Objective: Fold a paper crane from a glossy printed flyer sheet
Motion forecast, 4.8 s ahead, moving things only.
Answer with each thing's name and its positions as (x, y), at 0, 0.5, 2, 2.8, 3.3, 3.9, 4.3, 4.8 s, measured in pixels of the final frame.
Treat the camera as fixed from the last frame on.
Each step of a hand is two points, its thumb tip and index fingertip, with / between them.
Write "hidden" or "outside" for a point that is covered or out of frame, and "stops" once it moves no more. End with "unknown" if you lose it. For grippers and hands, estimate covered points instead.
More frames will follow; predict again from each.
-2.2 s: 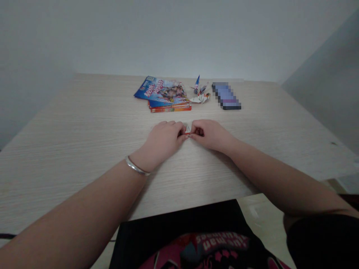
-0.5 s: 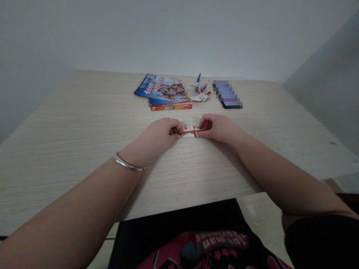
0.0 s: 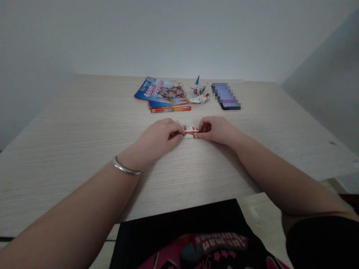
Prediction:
left hand: (179, 135)/(182, 138) (179, 133)/(181, 134) (182, 139)/(185, 133) (180, 138)/(179, 139) (179, 136)/(178, 141) (183, 136)/(179, 140) (182, 137)/(177, 140) (181, 139)/(178, 144)
right hand: (194, 137)/(198, 134) (192, 143)/(190, 144) (190, 137)/(190, 137) (187, 136)/(188, 137) (188, 137)/(191, 139) (189, 135)/(189, 137) (190, 137)/(190, 139) (190, 137)/(192, 139)

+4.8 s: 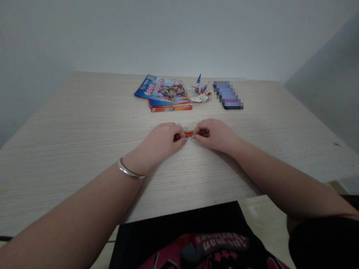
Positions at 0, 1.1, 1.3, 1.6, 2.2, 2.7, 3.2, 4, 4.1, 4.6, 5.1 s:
left hand: (184, 138)/(181, 144) (184, 137)/(181, 138) (184, 136)/(182, 138) (184, 137)/(181, 139) (183, 138)/(182, 140) (182, 139)/(183, 137) (180, 139)/(182, 140) (184, 136)/(188, 129) (184, 136)/(188, 130) (184, 136)/(189, 131) (185, 136)/(188, 136)
right hand: (193, 137)/(195, 139) (192, 136)/(193, 137) (192, 136)/(193, 137) (192, 136)/(194, 137) (191, 138)/(195, 139) (192, 138)/(194, 138) (193, 137)/(196, 138) (193, 137)/(197, 132) (194, 137)/(198, 130) (201, 138)/(203, 129) (199, 135)/(195, 132)

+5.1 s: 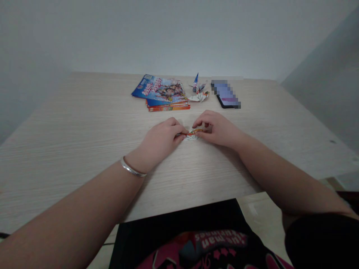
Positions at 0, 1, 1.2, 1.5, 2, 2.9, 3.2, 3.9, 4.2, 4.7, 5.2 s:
right hand: (197, 134)/(193, 131) (190, 137)/(190, 137) (190, 134)/(190, 136) (191, 131)/(190, 134) (191, 131)/(188, 132) (189, 137)/(188, 134) (191, 139)/(192, 137) (193, 136)/(191, 136) (191, 136)/(191, 136) (195, 135)/(192, 135) (192, 135)/(190, 136)

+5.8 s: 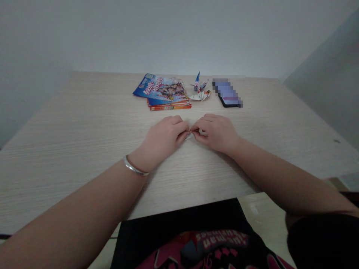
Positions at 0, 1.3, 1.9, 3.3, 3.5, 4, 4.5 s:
partly folded red and white paper crane: (190, 134) (188, 122) (187, 123) (186, 127) stops
left hand: (187, 132)/(185, 135) (186, 124)/(186, 118) (189, 127)/(187, 120) (187, 121)/(186, 120) (187, 121)/(186, 121) (188, 118)/(185, 119) (185, 115)/(187, 119)
right hand: (194, 132)/(193, 132) (191, 125)/(189, 117) (190, 126)/(190, 129) (186, 127)/(194, 126) (186, 127)/(195, 127) (189, 128)/(196, 128) (189, 128)/(199, 125)

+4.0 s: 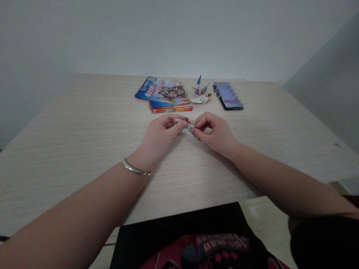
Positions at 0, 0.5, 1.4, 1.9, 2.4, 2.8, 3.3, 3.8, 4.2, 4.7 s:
left hand: (191, 120)/(188, 122) (188, 117)/(190, 122) (188, 117)/(185, 119) (186, 117)/(181, 120) (177, 109)/(181, 118) (192, 129)/(187, 126) (188, 125)/(187, 125) (195, 131)/(193, 124) (189, 133)/(182, 130) (192, 125)/(185, 131)
right hand: (191, 130)/(199, 130) (192, 130)/(201, 127) (193, 129)/(202, 128) (193, 129)/(203, 127) (192, 132)/(201, 128) (191, 130)/(201, 127) (190, 133)/(197, 128) (192, 129)/(198, 126) (187, 134)/(191, 129) (187, 137)/(195, 130)

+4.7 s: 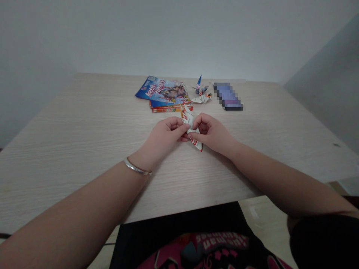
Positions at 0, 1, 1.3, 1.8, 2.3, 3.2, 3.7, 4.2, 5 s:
partly folded red and white paper crane: (191, 129) (188, 134) (189, 134) (189, 134) (189, 136) stops
left hand: (191, 125)/(184, 131) (185, 135)/(185, 137) (182, 137)/(183, 139) (184, 139)/(184, 137) (184, 142)/(185, 133) (188, 142)/(182, 141) (187, 138)/(183, 140) (186, 138)/(183, 141) (186, 133)/(182, 139)
right hand: (187, 137)/(194, 130) (190, 140)/(188, 136) (195, 136)/(192, 135) (198, 137)/(188, 133) (196, 138)/(192, 138) (196, 137)/(196, 139) (194, 137)/(192, 137) (191, 136)/(192, 136) (190, 132)/(195, 137)

